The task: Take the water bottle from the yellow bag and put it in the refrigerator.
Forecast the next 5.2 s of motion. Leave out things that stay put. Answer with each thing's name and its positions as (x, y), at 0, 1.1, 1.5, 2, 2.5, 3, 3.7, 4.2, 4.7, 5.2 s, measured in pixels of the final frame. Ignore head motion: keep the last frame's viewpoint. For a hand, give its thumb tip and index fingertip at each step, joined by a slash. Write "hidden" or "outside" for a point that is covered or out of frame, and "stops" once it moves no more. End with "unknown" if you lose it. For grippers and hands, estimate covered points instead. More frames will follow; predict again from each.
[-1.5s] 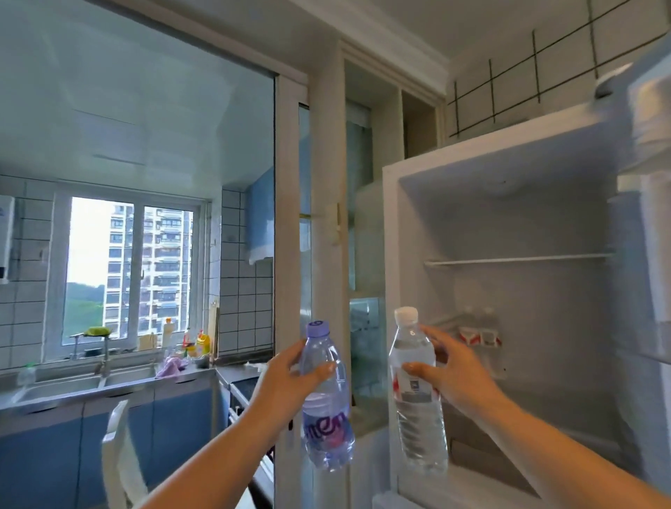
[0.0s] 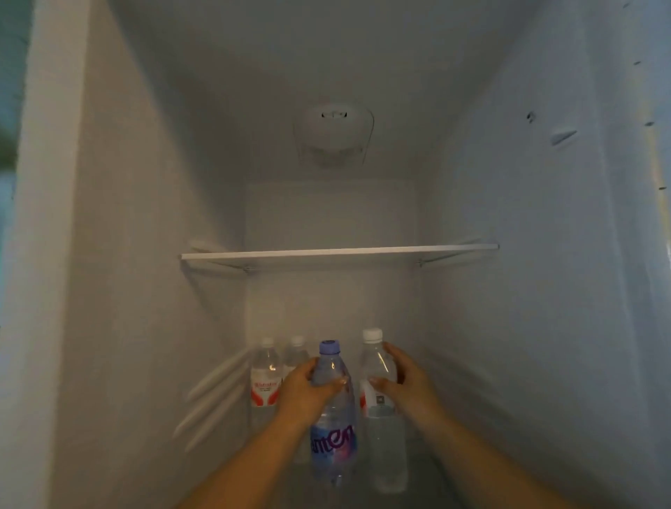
purple Ganten water bottle: (332, 415) (329, 418) (328, 411) (333, 403) (329, 400) (329, 400) (329, 400) hidden hidden hidden
clear water bottle with red label: (382, 411) (367, 410) (363, 403) (364, 394) (361, 396) (361, 396) (361, 396) hidden hidden hidden
left hand: (342, 381)/(335, 366) (328, 489)/(333, 407) (329, 475)/(332, 400) (333, 467)/(336, 392) (332, 441)/(331, 391) (328, 470)/(326, 421) unknown
right hand: (369, 381)/(378, 344) (360, 451)/(371, 397) (355, 437)/(367, 391) (354, 418)/(365, 384) (364, 431)/(369, 386) (379, 470)/(378, 399) unknown

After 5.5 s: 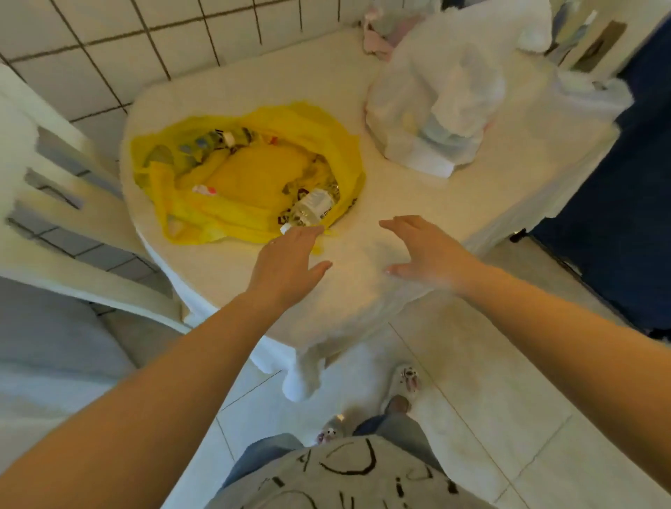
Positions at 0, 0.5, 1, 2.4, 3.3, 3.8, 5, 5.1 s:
clear water bottle with red label: (213, 193) (213, 193) (213, 193) (213, 193) (226, 183) (227, 144) (219, 129) (213, 119)
clear water bottle with red label: hidden (244, 131) (244, 131) hidden (238, 137) (230, 87) (249, 111) (251, 104)
left hand: (330, 257)/(321, 222) (285, 205)/(256, 181) (240, 181)/(215, 163) (194, 176)/(153, 186) (220, 166)/(171, 163) (238, 140)/(169, 118) (245, 145)/(187, 120) (239, 138)/(177, 111)
right hand: (380, 268)/(379, 217) (330, 174)/(302, 140) (272, 157)/(235, 129) (260, 147)/(227, 135) (248, 151)/(217, 141) (231, 110)/(200, 76) (249, 135)/(229, 95) (251, 129)/(229, 86)

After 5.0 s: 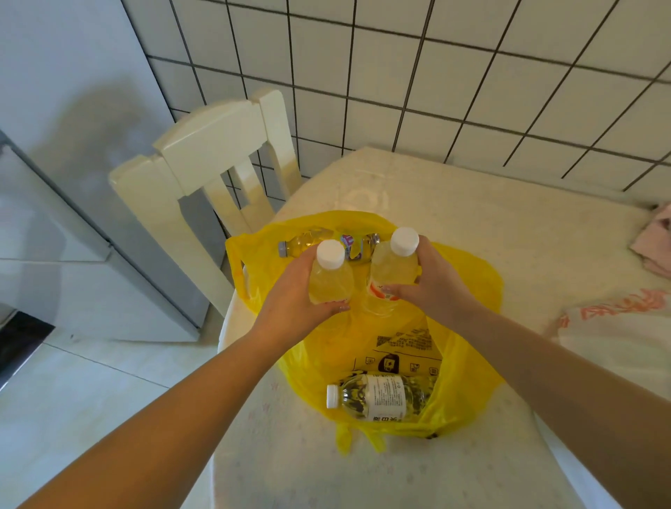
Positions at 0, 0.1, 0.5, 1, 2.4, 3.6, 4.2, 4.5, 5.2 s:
clear water bottle with red label: (331, 285) (326, 278) (273, 255) hidden hidden outside outside outside outside
clear water bottle with red label: (392, 273) (395, 274) (388, 254) hidden hidden outside outside outside outside
left hand: (356, 302)/(327, 240) (351, 296)/(320, 233) (313, 299)/(230, 190) unknown
right hand: (377, 288)/(396, 234) (379, 290)/(398, 232) (380, 291)/(401, 180) unknown

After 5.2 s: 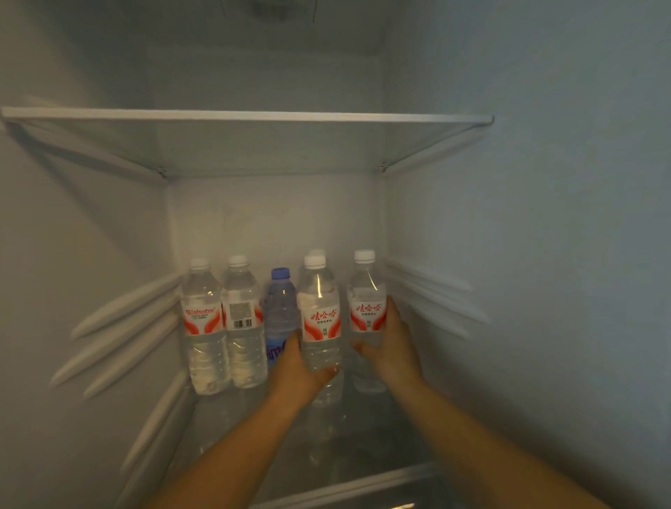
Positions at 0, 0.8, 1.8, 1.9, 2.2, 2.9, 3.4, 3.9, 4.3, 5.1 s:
clear water bottle with red label: (320, 329) (321, 324) (363, 314) (364, 313) (369, 316) (362, 334) (362, 334) hidden hidden hidden
clear water bottle with red label: (368, 320) (356, 307) (345, 279) (345, 279) (345, 279) (345, 279) hidden hidden hidden hidden
left hand: (344, 357)/(319, 326) (339, 359)/(314, 329) (359, 342)/(357, 321) (352, 341)/(356, 325) (367, 354)/(357, 327) (340, 437)/(319, 364) outside unknown
right hand: (346, 322)/(364, 300) (342, 309)/(351, 291) (347, 318)/(367, 293) (347, 318)/(368, 292) (349, 321)/(374, 291) (382, 430)/(386, 331) unknown

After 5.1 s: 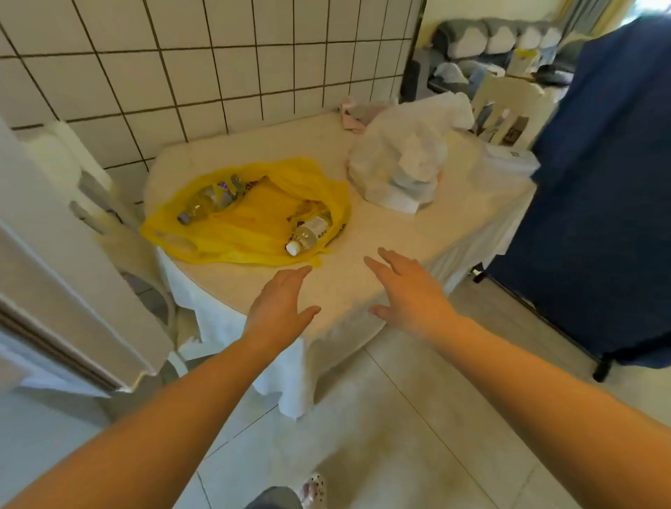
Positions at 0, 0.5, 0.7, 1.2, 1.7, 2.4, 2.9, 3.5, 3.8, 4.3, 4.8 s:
clear water bottle with white label: (309, 234) (309, 234) (309, 234) (309, 234) (307, 236) (245, 164) (222, 189) (209, 192) (207, 196) (218, 186) (244, 157)
purple Ganten water bottle: (213, 199) (213, 199) (213, 199) (213, 199) (213, 199) (213, 199) (213, 199) (215, 194) (214, 200) (211, 178) (244, 128)
left hand: (321, 301)/(307, 261) (291, 248)/(267, 222) (297, 240)/(267, 218) (302, 238)/(274, 221) (294, 247)/(282, 241) (253, 167)/(219, 152) (236, 186)/(198, 175) (220, 196)/(185, 189) (220, 197)/(182, 197) (232, 189)/(193, 179) (253, 173)/(212, 143)
right hand: (366, 302)/(365, 249) (324, 231)/(308, 197) (325, 216)/(301, 186) (312, 227)/(285, 211) (312, 238)/(287, 228) (243, 174)/(232, 146) (228, 202)/(207, 182) (203, 203)/(186, 197) (200, 206)/(181, 199) (209, 181)/(192, 160) (237, 129)/(226, 93)

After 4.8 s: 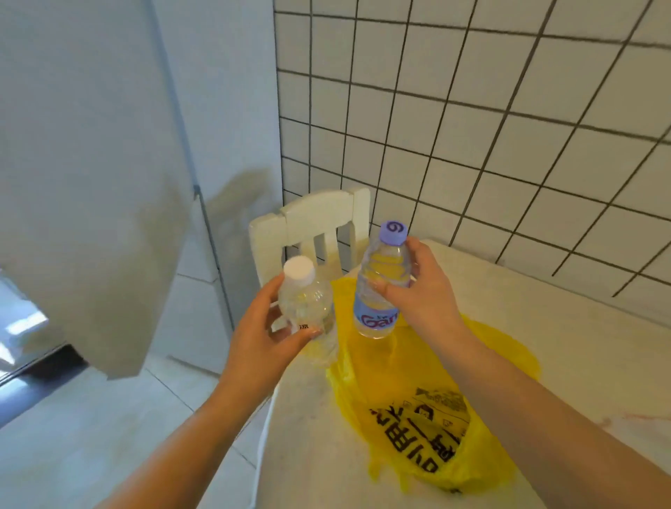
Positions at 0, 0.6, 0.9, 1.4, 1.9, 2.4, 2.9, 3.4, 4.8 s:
clear water bottle with white label: (308, 310) outside outside outside outside outside (54, 14) (123, 33) (165, 43)
purple Ganten water bottle: (382, 281) outside outside outside outside outside (104, 29) (140, 36) (181, 46)
left hand: (320, 329)/(292, 276) outside outside outside outside outside (70, 14)/outside (138, 33)/(124, 4) (175, 72)/(167, 43)
right hand: (368, 278)/(390, 240) outside/(27, 440) outside outside outside outside (93, 12)/outside (141, 26)/(144, 3) (180, 91)/(177, 37)

